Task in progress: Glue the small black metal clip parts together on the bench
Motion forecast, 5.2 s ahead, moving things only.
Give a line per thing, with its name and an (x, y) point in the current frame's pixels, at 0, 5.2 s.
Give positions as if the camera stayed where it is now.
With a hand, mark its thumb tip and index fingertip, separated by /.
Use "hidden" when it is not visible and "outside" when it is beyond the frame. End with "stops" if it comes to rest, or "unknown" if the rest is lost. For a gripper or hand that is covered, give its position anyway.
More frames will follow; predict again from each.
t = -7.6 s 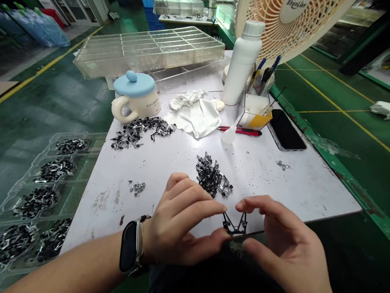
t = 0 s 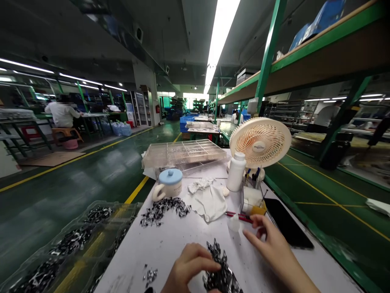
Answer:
right hand: (245, 232)/(248, 224) (159, 267)/(152, 275)

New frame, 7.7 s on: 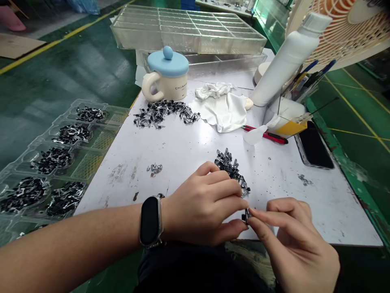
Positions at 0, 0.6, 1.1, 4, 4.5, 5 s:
black metal clip frame: (246, 217) (247, 218) (248, 220) (246, 212) (247, 212) (245, 208)
left hand: (250, 221)/(245, 207) (250, 225)/(246, 209) (253, 230)/(245, 211) (247, 222)/(236, 205) (246, 223)/(236, 206) (241, 215)/(237, 202)

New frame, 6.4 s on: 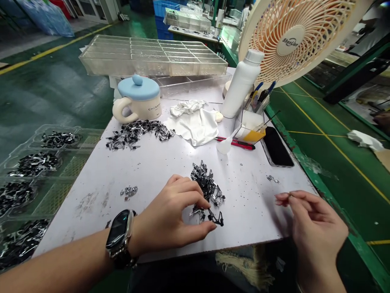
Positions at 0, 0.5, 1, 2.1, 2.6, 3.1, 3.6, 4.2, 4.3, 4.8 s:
black metal clip frame: (216, 218) (215, 218) (214, 215) (218, 227) (220, 227) (220, 228) (220, 230) (222, 231) (221, 228) (219, 227)
tiny silver metal piece: (288, 195) (276, 196) (270, 189) (225, 218) (226, 219) (227, 220) (227, 224) hidden hidden hidden
left hand: (212, 225)/(209, 212) (211, 224)/(207, 211) (211, 221)/(206, 208) (214, 231)/(213, 214) (214, 232)/(214, 214) (214, 231)/(214, 213) (214, 232)/(213, 217) (217, 233)/(214, 217) (218, 231)/(214, 216) (218, 224)/(219, 210)
right hand: (289, 197)/(291, 195) (277, 198)/(279, 195) (269, 192)/(270, 187) (235, 224)/(231, 217) (234, 224)/(231, 215) (234, 226)/(231, 217) (230, 230)/(229, 227) (232, 231)/(236, 218) (229, 232)/(232, 210) (226, 227)/(228, 211)

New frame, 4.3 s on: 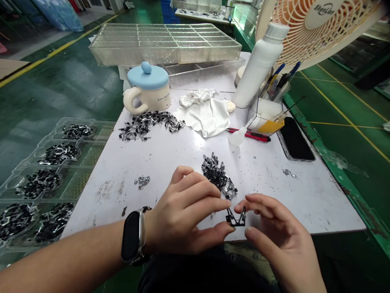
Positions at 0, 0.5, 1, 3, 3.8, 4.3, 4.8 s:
black metal clip frame: (236, 220) (234, 218) (226, 217) (211, 192) (211, 194) (214, 198) (220, 201)
thin black glue applicator stick: (286, 112) (286, 112) (286, 112) (255, 167) (290, 121) (304, 103) (289, 107)
left hand: (232, 222)/(229, 207) (234, 216)/(234, 202) (231, 210)/(227, 211) (217, 182)/(211, 190) (220, 185)/(213, 191) (223, 190)/(214, 195) (227, 198)/(218, 199)
right hand: (243, 224)/(246, 202) (241, 219)/(243, 204) (233, 220)/(236, 204) (268, 159)/(296, 145) unknown

